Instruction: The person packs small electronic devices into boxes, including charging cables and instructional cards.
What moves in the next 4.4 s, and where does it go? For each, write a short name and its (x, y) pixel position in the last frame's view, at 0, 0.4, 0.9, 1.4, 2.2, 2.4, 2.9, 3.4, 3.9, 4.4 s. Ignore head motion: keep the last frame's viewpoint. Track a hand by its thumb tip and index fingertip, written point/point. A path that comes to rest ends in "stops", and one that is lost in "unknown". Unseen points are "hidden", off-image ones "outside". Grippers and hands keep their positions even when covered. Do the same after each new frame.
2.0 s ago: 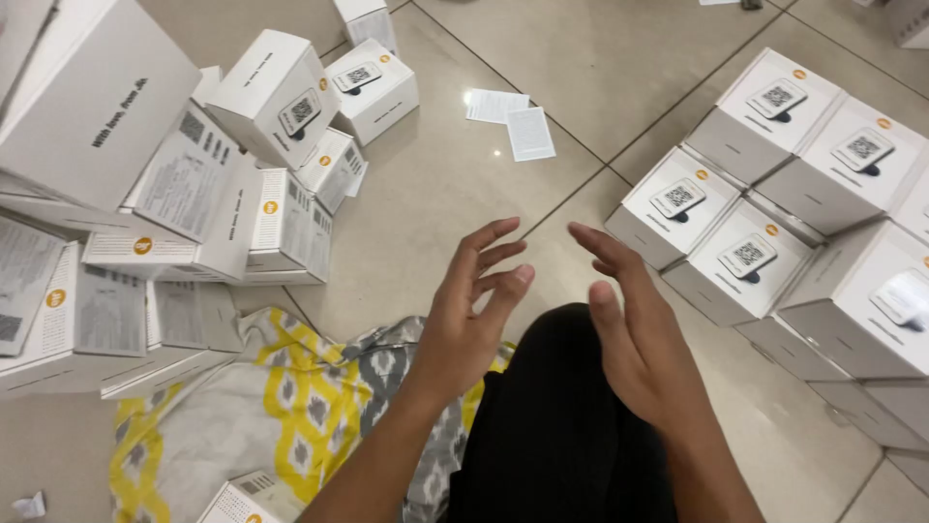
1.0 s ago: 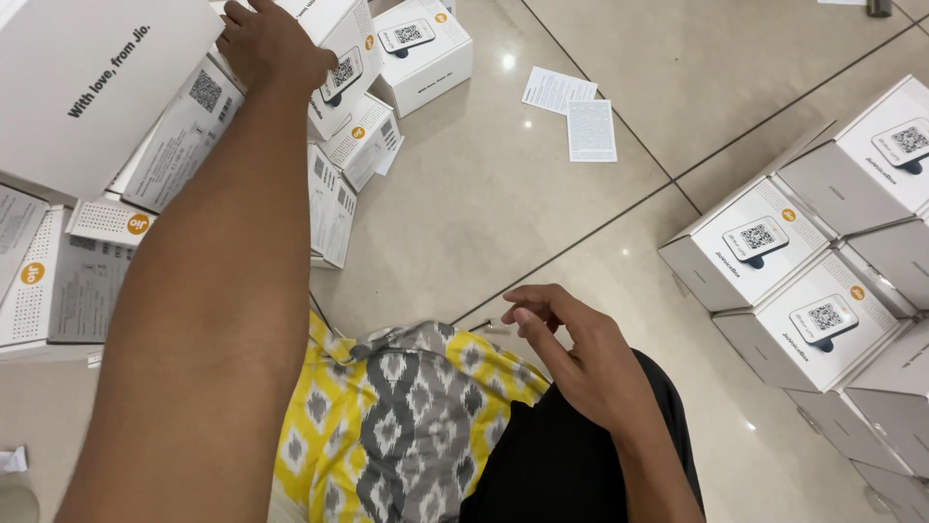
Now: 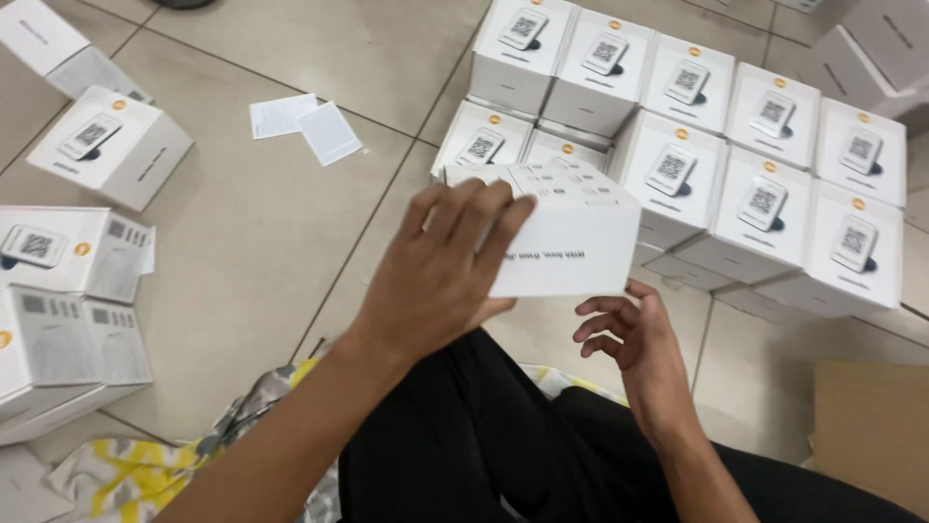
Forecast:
white JioVoiceBox box: (552, 232) (692, 301) (708, 285) (687, 286) (668, 309) (675, 296) (684, 304) (699, 281) (695, 270) (684, 269)
left hand: (508, 301)/(522, 194) (659, 378)/(701, 334) (661, 283)/(595, 263) (627, 271)/(616, 302) (612, 268)/(585, 291) (600, 270)/(585, 280) (600, 284)/(583, 270) (592, 309)/(582, 280) (594, 309)/(584, 279) (598, 303)/(592, 274)
right hand: (654, 293)/(602, 283) (761, 333)/(703, 311) (761, 310)/(723, 297) (652, 364)/(680, 303) (669, 379)/(669, 318) (717, 345)/(708, 317) (757, 302)/(760, 294) (799, 203)/(815, 200) (772, 184)/(887, 154) (656, 366)/(665, 318)

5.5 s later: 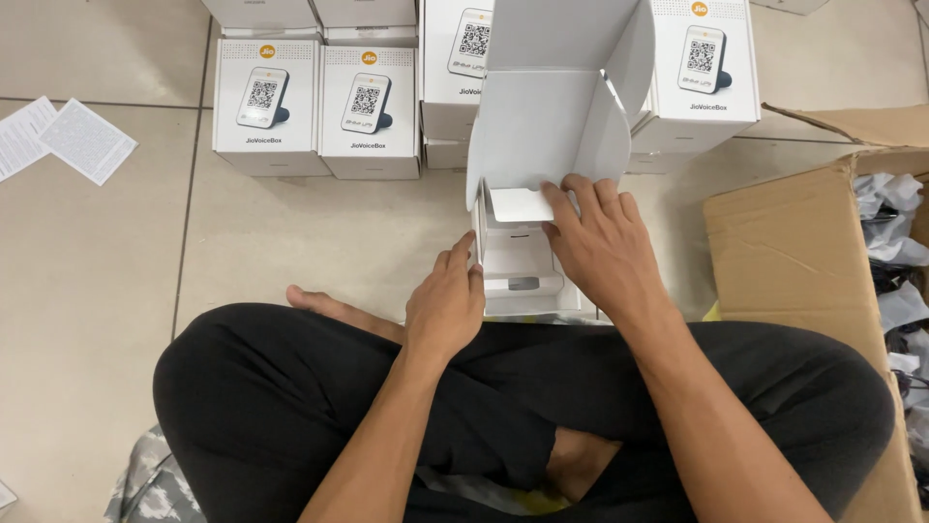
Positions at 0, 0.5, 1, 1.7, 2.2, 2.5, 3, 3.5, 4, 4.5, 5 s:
white JioVoiceBox box: (528, 218) (532, 216) (518, 243) stops
charger in translucent wrap: hidden hidden hidden hidden hidden hidden (922, 301) (877, 266) outside (658, 369) (531, 304)
coiled black USB cable: hidden hidden hidden (898, 269) (898, 269) (868, 272) outside (902, 286) outside (739, 366) (605, 283)
left hand: (475, 269)/(466, 234) (489, 276)/(467, 232) (488, 296)/(451, 261) (796, 398)/(789, 354) outside outside outside outside outside (647, 355)/(651, 341) (505, 318)/(506, 293)
right hand: (554, 227)/(550, 187) (585, 252)/(578, 184) (625, 306)/(644, 242) outside (895, 304)/(899, 269) (875, 275)/(878, 265) outside (872, 290)/(911, 276) outside (683, 385)/(690, 331) (582, 293)/(594, 273)

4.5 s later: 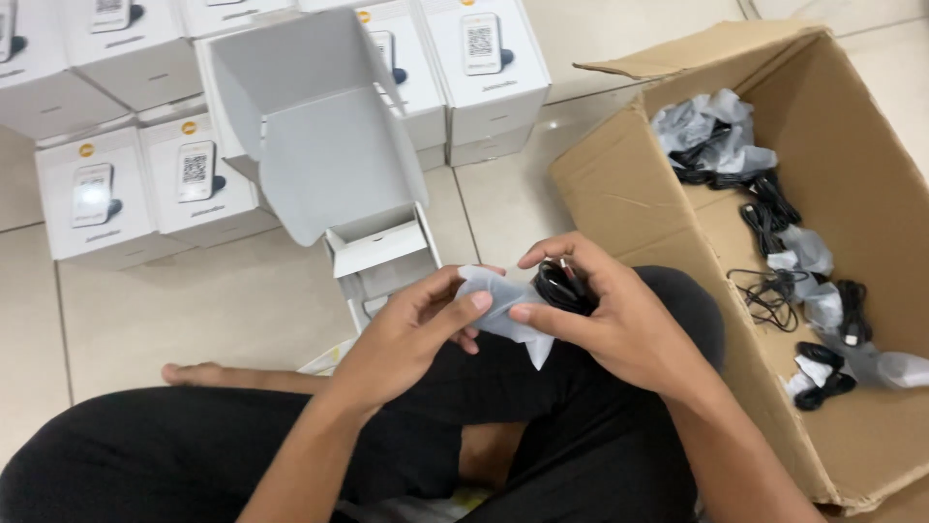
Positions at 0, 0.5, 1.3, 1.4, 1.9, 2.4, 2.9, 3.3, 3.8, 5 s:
white JioVoiceBox box: (363, 218) (363, 218) (363, 218) (363, 218) (407, 220) (409, 221) (388, 222) (386, 225) (392, 232) (399, 238)
charger in translucent wrap: (504, 307) (418, 279) (431, 295) (417, 286) hidden hidden hidden hidden hidden hidden
coiled black USB cable: (563, 286) (466, 243) (429, 276) (425, 263) (400, 270) hidden hidden hidden hidden hidden
left hand: (484, 294)/(504, 285) (394, 297)/(393, 273) (440, 305)/(410, 285) (449, 312)/(410, 276) (437, 316)/(424, 290) (433, 317)/(426, 310) (343, 268)/(338, 242) (361, 288)/(354, 264) (361, 293)/(345, 252) (350, 294)/(348, 257)
right hand: (522, 315)/(527, 266) (447, 256)/(461, 237) (434, 290)/(429, 265) (435, 279)/(430, 251) (433, 275)/(422, 257) (438, 288)/(425, 271) (446, 239)/(439, 208) (431, 269)/(431, 248) (441, 266)/(431, 215) (448, 288)/(435, 223)

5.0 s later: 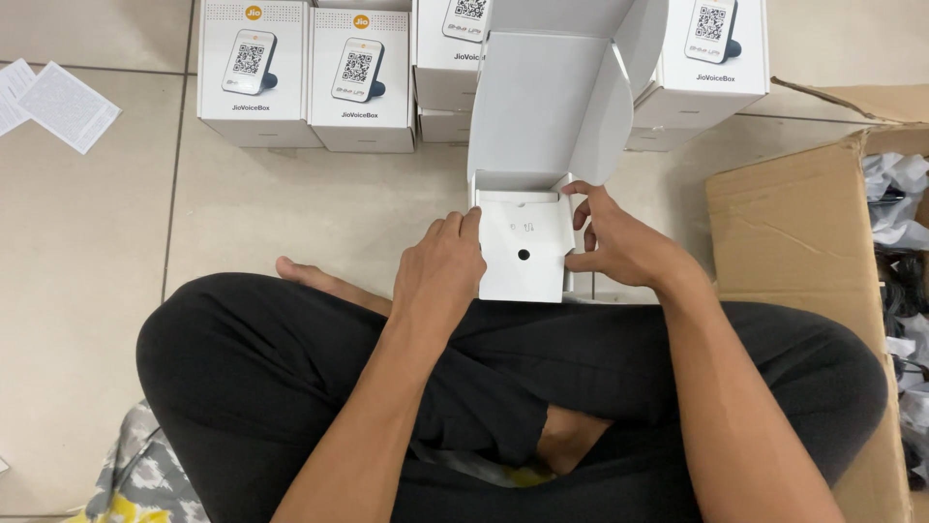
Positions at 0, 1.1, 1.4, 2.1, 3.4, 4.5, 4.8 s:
white JioVoiceBox box: (528, 203) (529, 198) (528, 197) (531, 193) (528, 192) (531, 187) (540, 187)
left hand: (463, 253)/(469, 212) (481, 239)/(481, 218) (483, 237)/(481, 212) (491, 272)/(483, 214) (482, 273)/(462, 217) (485, 276)/(468, 240) (483, 276)/(470, 233)
right hand: (568, 270)/(566, 193) (529, 302)/(518, 225) (526, 295)/(525, 236) (530, 276)/(532, 235) (527, 260)/(517, 192) (520, 267)/(510, 181) (521, 259)/(518, 181)

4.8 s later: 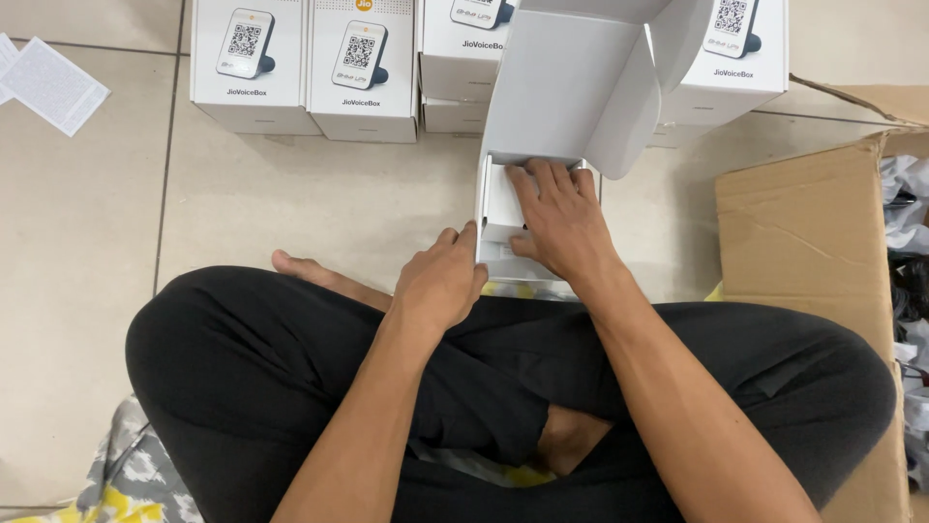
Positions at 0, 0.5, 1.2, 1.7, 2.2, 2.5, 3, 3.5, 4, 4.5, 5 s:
white JioVoiceBox box: (537, 177) (530, 176) (530, 173) (533, 172) (532, 175) (530, 167) (450, 164) stops
left hand: (480, 269)/(467, 225) (479, 268)/(463, 227) (477, 266)/(460, 226) (478, 266)/(461, 224) (482, 262)/(461, 245) (502, 247)/(465, 259) (778, 377)/(756, 329) outside outside outside outside
right hand: (519, 251)/(515, 171) (522, 237)/(512, 174) (542, 222)/(526, 184) (512, 226)/(499, 190) (516, 238)/(514, 200) (537, 248)/(558, 220) (877, 398)/outside outside outside outside outside

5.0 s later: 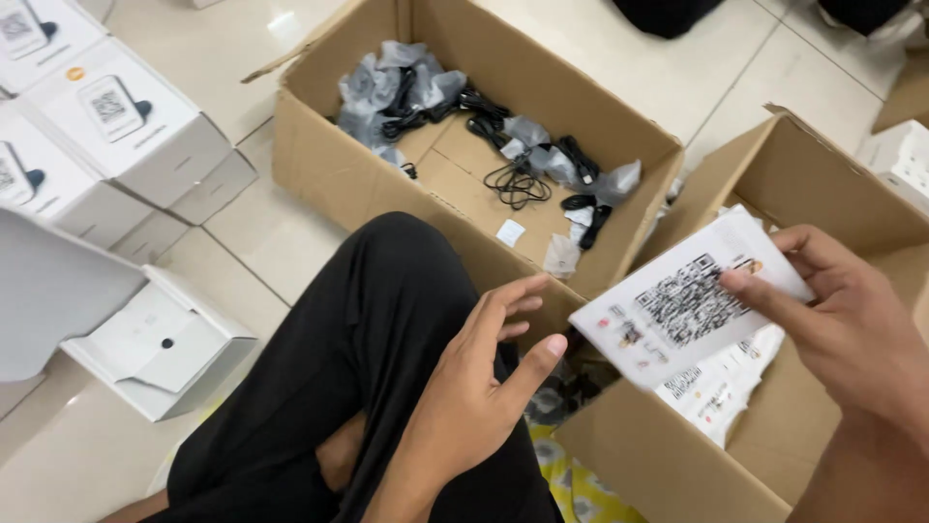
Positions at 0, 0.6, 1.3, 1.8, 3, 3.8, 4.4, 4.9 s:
white JioVoiceBox box: (131, 327) (131, 327) (131, 327) (131, 327) (226, 256) (221, 258) (230, 254) (239, 277)
white QR code card: (692, 299) (174, 371) (125, 291) (131, 292) (99, 289) (99, 289) hidden hidden
left hand: (559, 338)/(544, 278) (155, 411)/(173, 391) (166, 342)/(137, 324) (171, 333)/(151, 325) (80, 299)/(7, 250) (83, 311)/(12, 255) (107, 340)/(36, 264) (142, 342)/(108, 321)
right hand: (739, 280)/(745, 269) (237, 291)/(242, 236) (190, 289)/(185, 266) (191, 296)/(173, 266) (180, 212)/(144, 183) (163, 241)/(102, 165) (206, 246)/(145, 198) (211, 320)/(165, 233)

